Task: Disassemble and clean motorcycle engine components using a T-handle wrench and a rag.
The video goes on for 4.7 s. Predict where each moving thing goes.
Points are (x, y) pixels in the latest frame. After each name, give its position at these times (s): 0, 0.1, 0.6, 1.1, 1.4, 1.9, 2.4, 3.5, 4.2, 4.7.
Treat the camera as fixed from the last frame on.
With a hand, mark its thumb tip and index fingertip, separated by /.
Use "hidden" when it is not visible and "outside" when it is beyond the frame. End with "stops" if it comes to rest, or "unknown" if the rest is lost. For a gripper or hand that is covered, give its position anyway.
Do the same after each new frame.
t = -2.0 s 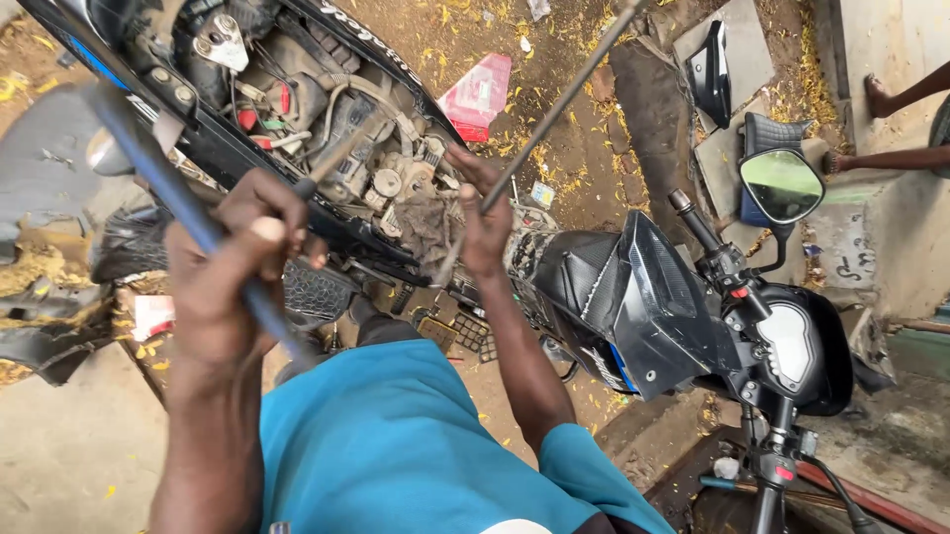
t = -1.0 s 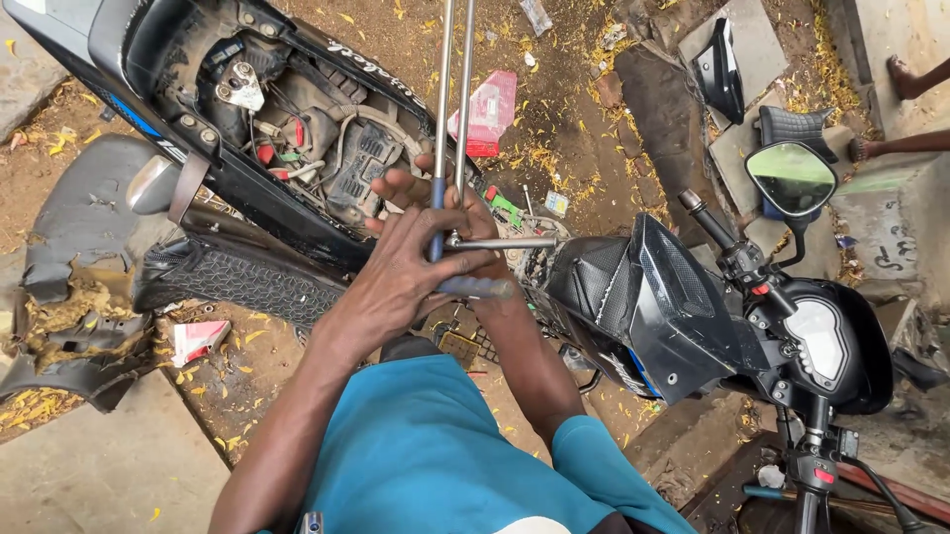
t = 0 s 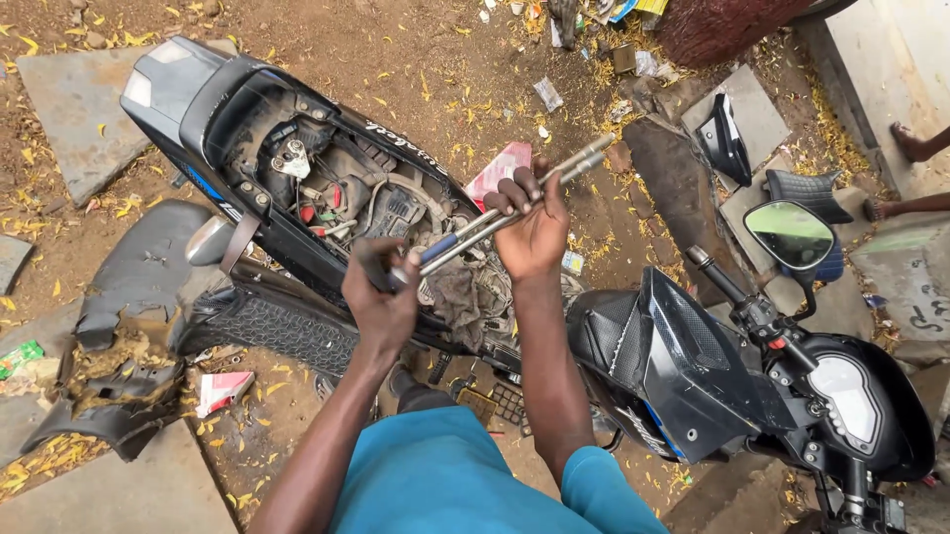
blue-handled T-wrench: (490, 221) (482, 227) (454, 277) (453, 277) (473, 277) (460, 289) (445, 300) (425, 317) (343, 364) (351, 290)
silver T-wrench: (497, 227) (496, 233) (469, 292) (461, 298) (474, 296) (464, 306) (450, 315) (431, 335) (374, 368) (369, 298)
left hand: (421, 258)/(409, 247) (397, 245)/(383, 237) (378, 260)/(387, 265) (387, 261)/(390, 273) (395, 265)/(398, 273) (400, 269)/(405, 276) (402, 269)/(404, 273) (385, 266)/(395, 274) (325, 322)/(336, 343) (372, 264)/(346, 266)
right hand: (559, 168)/(540, 161) (569, 180)/(547, 184) (483, 265)/(467, 289) (492, 270)/(481, 266) (600, 286)/(599, 245) (511, 292)/(536, 277) (468, 338)/(473, 322) (452, 392)/(435, 354) (327, 384)/(329, 367) (339, 306)/(360, 305)

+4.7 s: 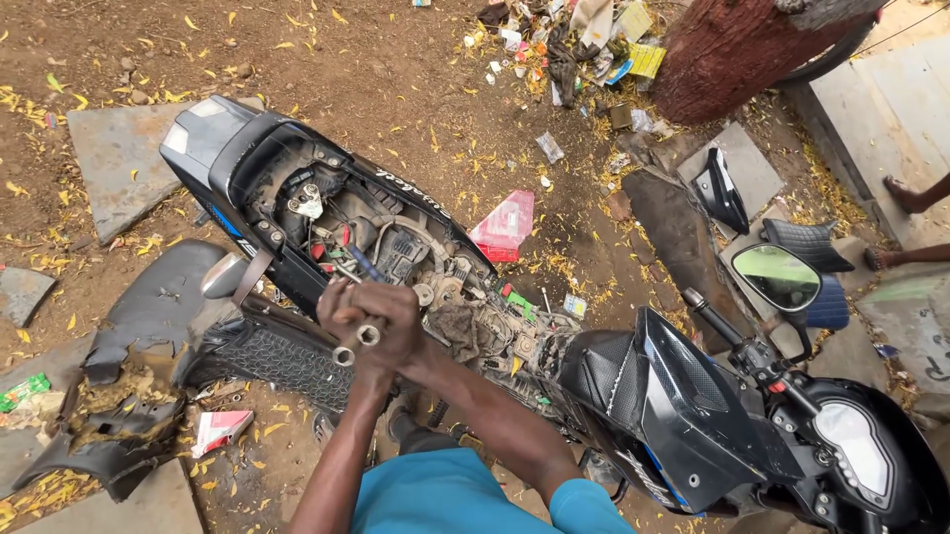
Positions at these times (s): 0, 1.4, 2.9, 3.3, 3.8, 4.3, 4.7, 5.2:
blue-handled T-wrench: (350, 314) (189, 339) (121, 386) (110, 390) (110, 388) (138, 351) (137, 355) (114, 363)
silver T-wrench: (368, 323) (181, 355) (117, 403) (106, 408) (105, 405) (134, 367) (132, 372) (113, 378)
dirty brown rag: (454, 329) (422, 304) (435, 320) (399, 307) (426, 334) (415, 316) stops
left hand: (373, 290)/(346, 292) (139, 337)/(179, 336) (87, 379)/(144, 365) (77, 379)/(137, 368) (81, 368)/(125, 374) (120, 334)/(160, 331) (107, 341)/(166, 345) (95, 341)/(151, 342)
right hand: (338, 329)/(358, 330) (411, 314)/(416, 300) (422, 326)/(420, 319) (371, 319)/(371, 311) (409, 336)/(409, 323) (392, 324)/(397, 314) (398, 321)/(405, 315) (397, 316)/(403, 318)

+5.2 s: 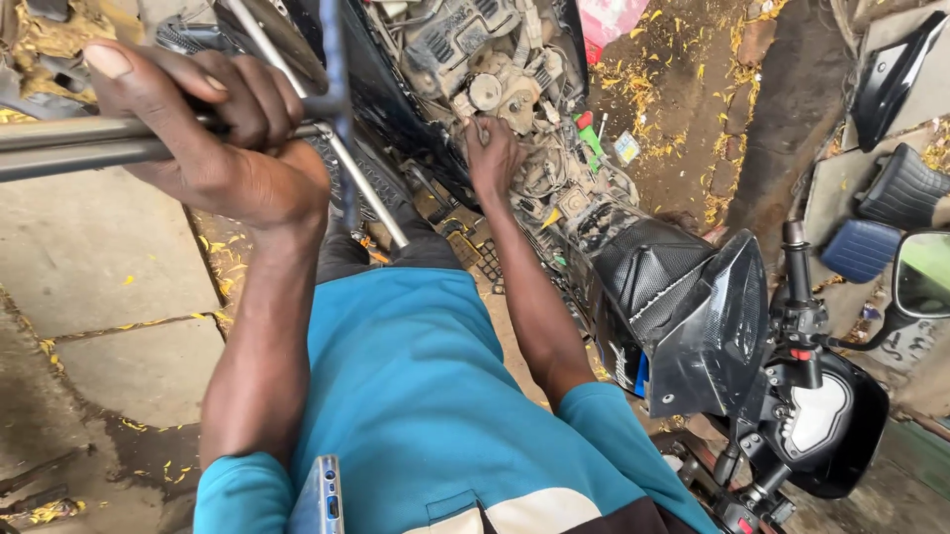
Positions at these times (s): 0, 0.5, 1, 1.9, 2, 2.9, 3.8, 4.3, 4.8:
blue-handled T-wrench: (134, 126) (164, 117) (218, 113) (226, 115) (223, 116) (260, 109) (156, 144) (52, 146) (14, 128)
silver T-wrench: (134, 151) (150, 143) (221, 131) (227, 135) (225, 136) (252, 127) (154, 167) (53, 170) (13, 152)
dirty brown rag: (484, 136) (484, 137) (475, 123) (480, 126) (478, 122) (494, 151) (497, 191) (898, 255) (902, 180)
left hand: (101, 81)/(191, 101) (113, 67)/(188, 117) (171, 73)/(231, 112) (176, 86)/(234, 118) (175, 87)/(233, 121) (218, 71)/(272, 113) (152, 76)/(230, 126) (90, 122)/(178, 139) (14, 88)/(125, 115)
right hand: (470, 123)/(475, 127) (474, 129)/(482, 125) (456, 117)/(465, 105) (462, 118)/(469, 111) (455, 114)/(463, 102) (499, 156)/(504, 147) (515, 190)/(512, 187) (589, 188)/(583, 169) (761, 236)/(790, 244)

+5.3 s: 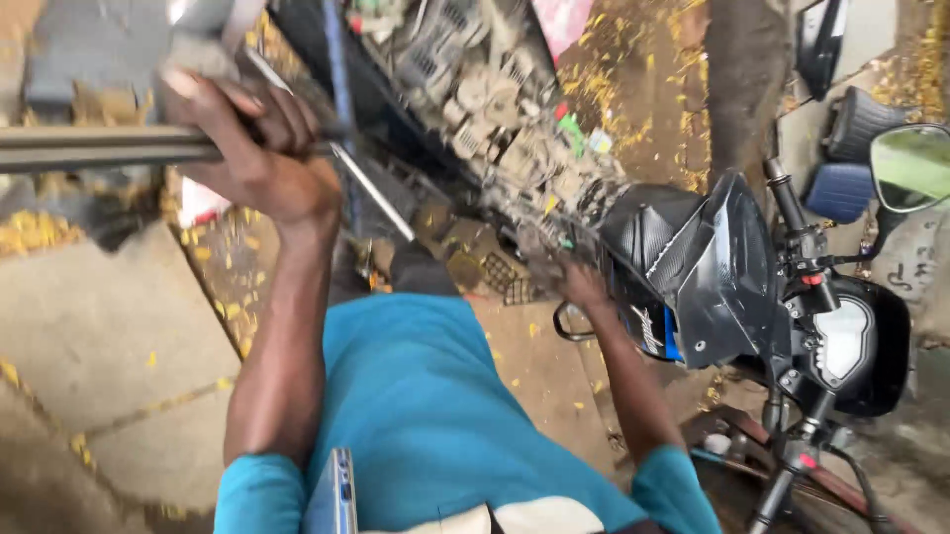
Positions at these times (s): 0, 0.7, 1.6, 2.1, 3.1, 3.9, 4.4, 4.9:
blue-handled T-wrench: (148, 138) (403, 52) (306, 7) outside (342, 59) (302, 35) (306, 18) (315, 5)
silver T-wrench: (148, 156) (389, 51) outside outside (341, 63) (300, 44) (304, 27) (313, 11)
dirty brown rag: (540, 260) (497, 156) (414, 132) (420, 137) (516, 151) (515, 137) (516, 138) (510, 133)
left hand: (176, 82)/(246, 115) (436, 119)/(460, 97) (356, 73)/(362, 110) (386, 63)/(384, 100) (413, 60)/(418, 67) (373, 26)/(385, 40) (377, 15)/(387, 34) (389, 6)/(399, 31)
right hand: (551, 276)/(553, 253) (525, 219)/(538, 197) (490, 129)/(467, 130) (452, 149)/(415, 135) (484, 152)/(496, 130) (470, 119)/(480, 85) (458, 131)/(483, 103) (453, 123)/(483, 95)

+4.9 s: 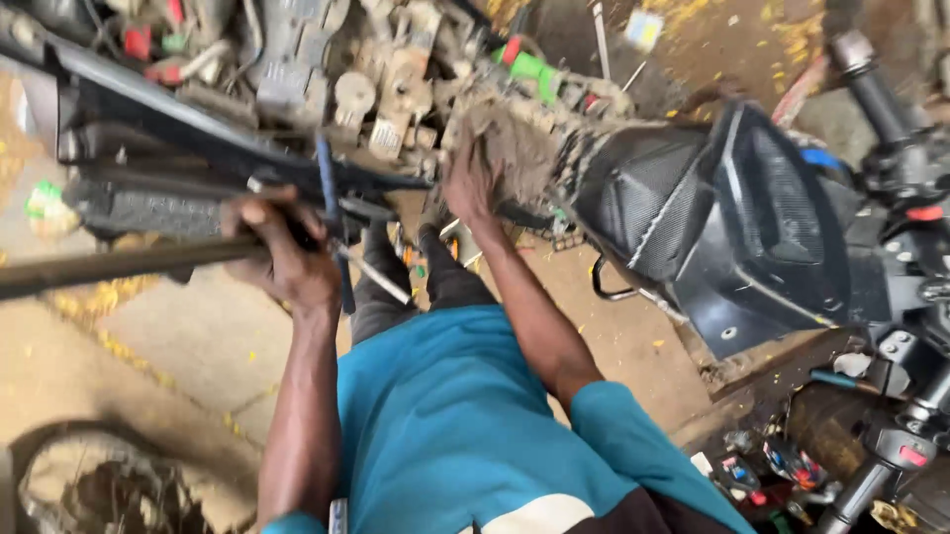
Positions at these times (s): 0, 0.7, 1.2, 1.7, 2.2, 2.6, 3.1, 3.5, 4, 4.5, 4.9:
blue-handled T-wrench: (178, 254) (174, 278) (164, 293) (146, 320) (135, 325) (160, 320) (136, 330) (132, 366) (149, 367) (172, 367) (170, 386)
silver T-wrench: (178, 261) (174, 286) (164, 302) (146, 329) (135, 337) (159, 329) (137, 341) (132, 381) (151, 381) (174, 382) (172, 402)
dirty brown rag: (512, 151) (513, 176) (506, 171) (507, 175) (506, 216) (491, 196) (491, 175) (481, 150) (478, 158) (481, 163) (477, 177)
left hand: (257, 208)/(292, 203) (255, 233)/(291, 224) (233, 247)/(271, 238) (208, 264)/(249, 249) (184, 278)/(228, 260) (213, 275)/(257, 260) (187, 286)/(233, 270) (171, 312)/(212, 291) (197, 313)/(238, 293) (214, 312)/(254, 289) (188, 341)/(229, 309)
right hand: (448, 159)/(471, 120) (453, 150)/(485, 119) (472, 165)/(483, 140) (447, 168)/(446, 150) (515, 250)/(510, 244) (469, 186)/(484, 157) (455, 182)/(472, 146) (448, 150)/(479, 112) (443, 167)/(471, 126) (460, 176)/(461, 141) (488, 142)/(487, 135)

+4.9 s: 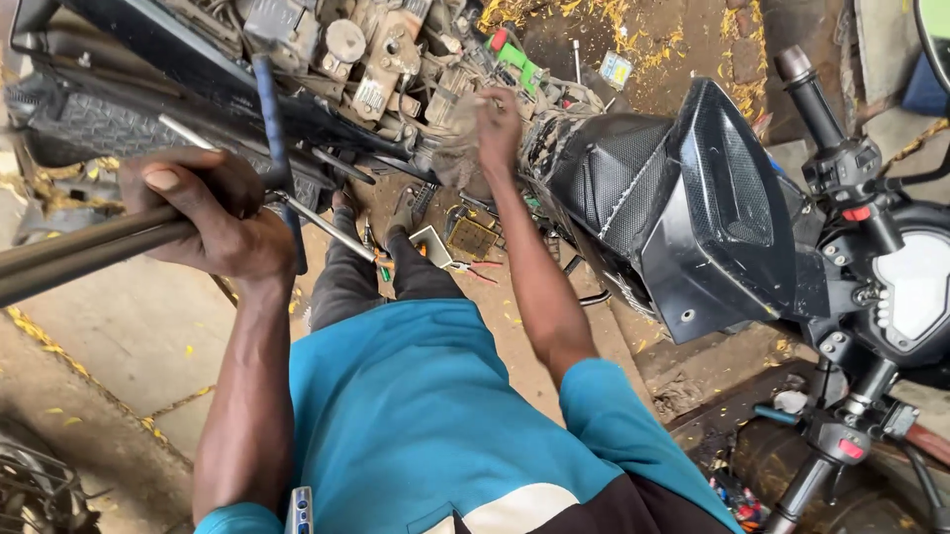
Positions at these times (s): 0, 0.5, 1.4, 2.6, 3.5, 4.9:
blue-handled T-wrench: (126, 230) (108, 244) (62, 257) (63, 308) (74, 320) (82, 306)
silver T-wrench: (126, 249) (109, 261) (59, 277) outside (11, 336) (7, 324)
dirty brown rag: (463, 145) (448, 142) (456, 149) (448, 159) (446, 166) (456, 165)
left hand: (155, 177)/(204, 166) (145, 178)/(193, 172) (137, 189)/(192, 184) (148, 229)/(205, 221) (142, 236)/(197, 230) (158, 225)/(212, 219)
right hand: (476, 110)/(476, 103) (463, 145)/(451, 113) (456, 125)/(455, 96) (471, 147)/(446, 116) (458, 140)/(438, 122) (472, 138)/(448, 125)

